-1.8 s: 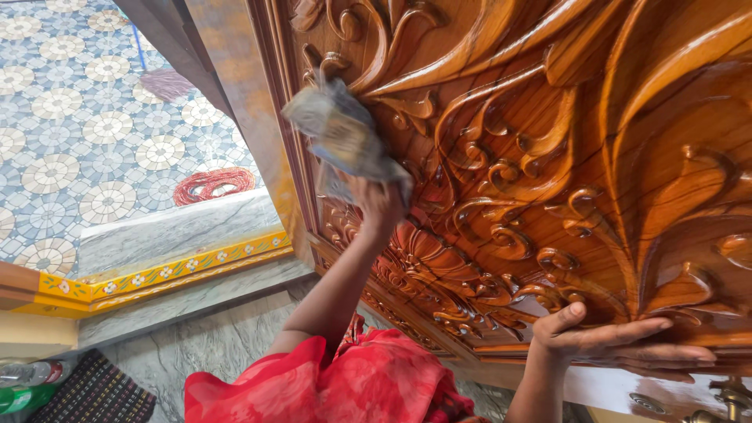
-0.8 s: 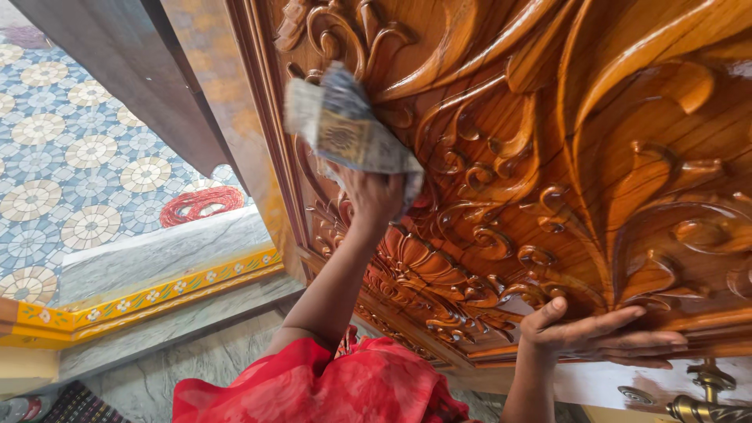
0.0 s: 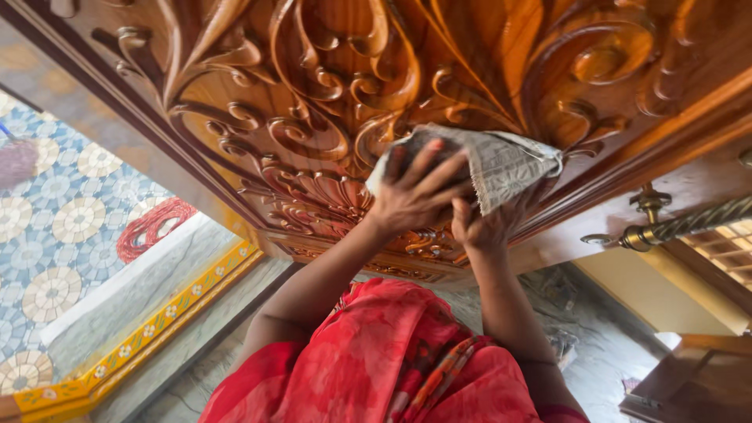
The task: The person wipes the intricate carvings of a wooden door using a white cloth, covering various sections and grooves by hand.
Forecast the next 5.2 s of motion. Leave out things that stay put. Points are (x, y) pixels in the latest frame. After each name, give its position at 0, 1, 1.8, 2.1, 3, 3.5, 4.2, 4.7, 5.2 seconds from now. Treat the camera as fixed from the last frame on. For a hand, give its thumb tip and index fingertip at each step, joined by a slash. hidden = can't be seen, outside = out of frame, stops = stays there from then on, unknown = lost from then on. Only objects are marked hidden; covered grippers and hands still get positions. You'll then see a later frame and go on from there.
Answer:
white patterned cloth: (476, 162) (512, 197) (545, 179) (532, 188) hidden hidden hidden hidden hidden
left hand: (461, 202)/(469, 171) (420, 147)/(401, 82) (417, 130)/(404, 81) (417, 126)/(401, 77) (415, 128)/(400, 79) (412, 131)/(395, 81) (419, 128)/(401, 74) (412, 130)/(393, 79) (410, 131)/(392, 81)
right hand: (454, 203)/(488, 164) (485, 179)/(551, 162) (520, 159)/(592, 159) (507, 165)/(572, 163) unknown

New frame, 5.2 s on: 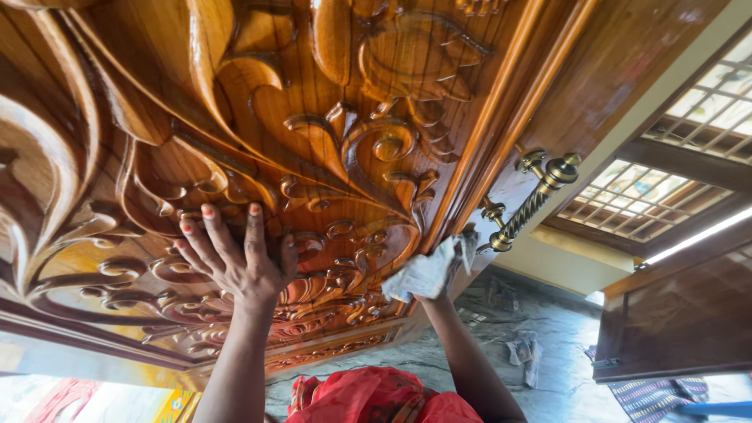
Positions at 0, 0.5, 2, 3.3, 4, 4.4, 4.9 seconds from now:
white patterned cloth: hidden (459, 202) (346, 226) (361, 258) (370, 263) (376, 258) (368, 233)
left hand: (286, 235)/(252, 205) (284, 234)/(250, 204) (293, 275)/(255, 210) (287, 248)/(259, 218) (319, 247)/(310, 223) stops

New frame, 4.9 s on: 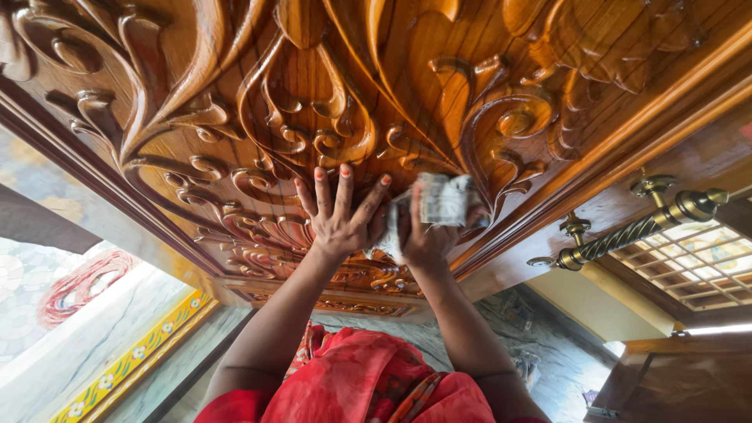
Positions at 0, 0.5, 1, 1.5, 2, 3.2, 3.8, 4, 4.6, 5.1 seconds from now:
white patterned cloth: (435, 208) (474, 200) (492, 206) (392, 224) (385, 222) (386, 212) (429, 219) (465, 200) (425, 241) (435, 209)
left hand: (380, 205)/(386, 178) (382, 209)/(385, 181) (382, 207)/(384, 180) (382, 262)/(355, 203) (372, 264)/(356, 212) (375, 260)/(359, 209) (379, 248)/(367, 203) (384, 247)/(372, 204) (456, 336)/(458, 338) (482, 245)/(471, 240)
right hand: (408, 207)/(426, 189) (450, 187)/(481, 170) (461, 194)/(508, 181) (360, 231)/(374, 198) (361, 236)/(366, 207) (357, 223)/(365, 200) (410, 222)/(423, 191) (425, 218)/(446, 177) (400, 255)/(398, 224) (407, 219)/(410, 185)

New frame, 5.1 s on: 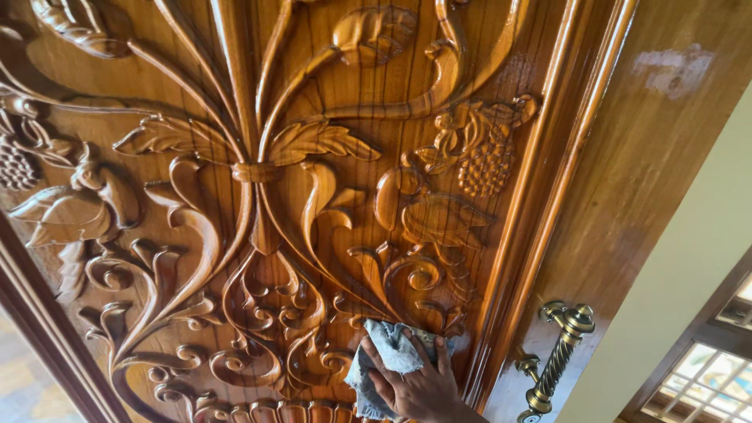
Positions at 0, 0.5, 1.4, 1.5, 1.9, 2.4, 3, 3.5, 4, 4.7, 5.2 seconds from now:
white patterned cloth: (391, 362) (396, 339) (390, 320) (382, 354) (432, 378) (435, 393) (401, 390) (403, 381) (449, 375) outside (380, 414)
left hand: (436, 392)/(432, 393) (439, 385)/(436, 378) (352, 379)/(355, 369) (326, 340)/(320, 317) (347, 375)/(340, 337) (345, 362)/(340, 334) (346, 369)/(340, 334) (342, 372)/(337, 335) (338, 366)/(336, 336) (344, 363)/(343, 339) (344, 360)/(342, 336)
right hand: (371, 377)/(367, 342) (373, 358)/(369, 328) (369, 352)/(370, 316) (369, 376)/(371, 339) (384, 410)/(400, 380) (387, 409)/(408, 382) (362, 411)/(374, 382) (368, 402)/(386, 370) (415, 392)/(450, 366) outside/(403, 407) outside/(371, 396)

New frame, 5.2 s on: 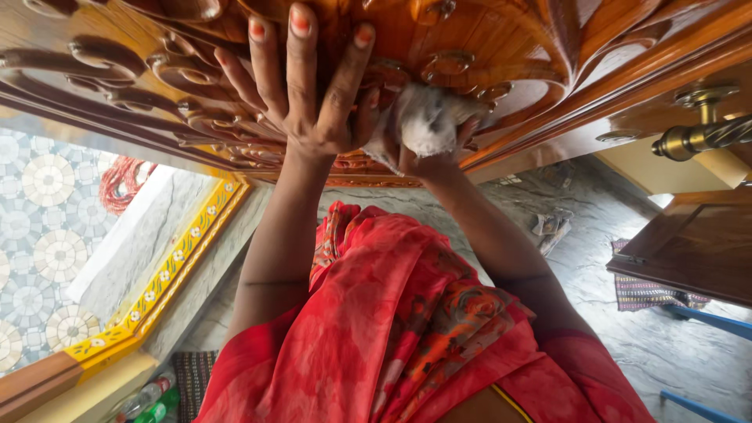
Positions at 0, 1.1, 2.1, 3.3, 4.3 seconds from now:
white patterned cloth: (423, 122) (417, 130) (440, 115) (606, 99) (468, 96)
left hand: (373, 80)/(365, 27) (364, 92)/(360, 40) (369, 101)/(357, 34) (378, 88)/(358, 22) (368, 85)/(355, 25)
right hand: (389, 137)/(412, 104) (370, 141)/(393, 104) (398, 129)/(423, 81) (516, 110)/(613, 97) (407, 118)/(439, 78)

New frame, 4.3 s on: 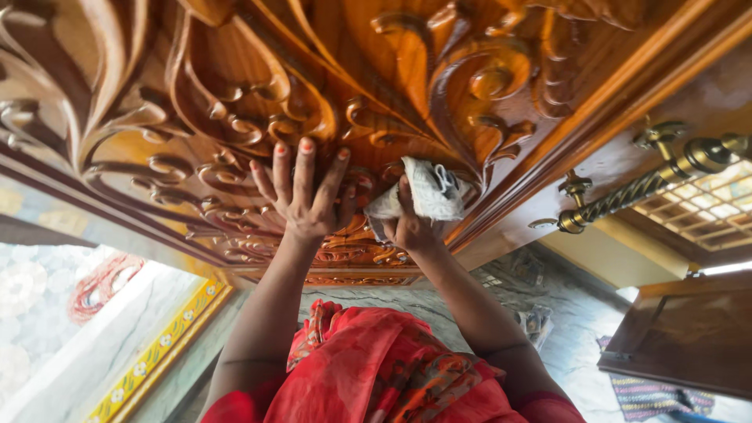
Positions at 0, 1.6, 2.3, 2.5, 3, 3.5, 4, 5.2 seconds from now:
white patterned cloth: (423, 195) (389, 222) (399, 204) (400, 209) (391, 195) (427, 200) (312, 211) (209, 178)
left hand: (351, 182)/(342, 149) outside (425, 293)/(414, 259) (412, 265)/(383, 218) (410, 215)/(387, 188) (445, 226)/(450, 191) (308, 185)/(293, 166) (238, 178)/(235, 175)
right hand: (382, 213)/(401, 184) (384, 240)/(391, 216) (389, 220)/(398, 198) (402, 222)/(414, 215) (438, 211)/(453, 189) (497, 232)/(512, 183) (497, 221)/(497, 180) (499, 199)/(500, 173)

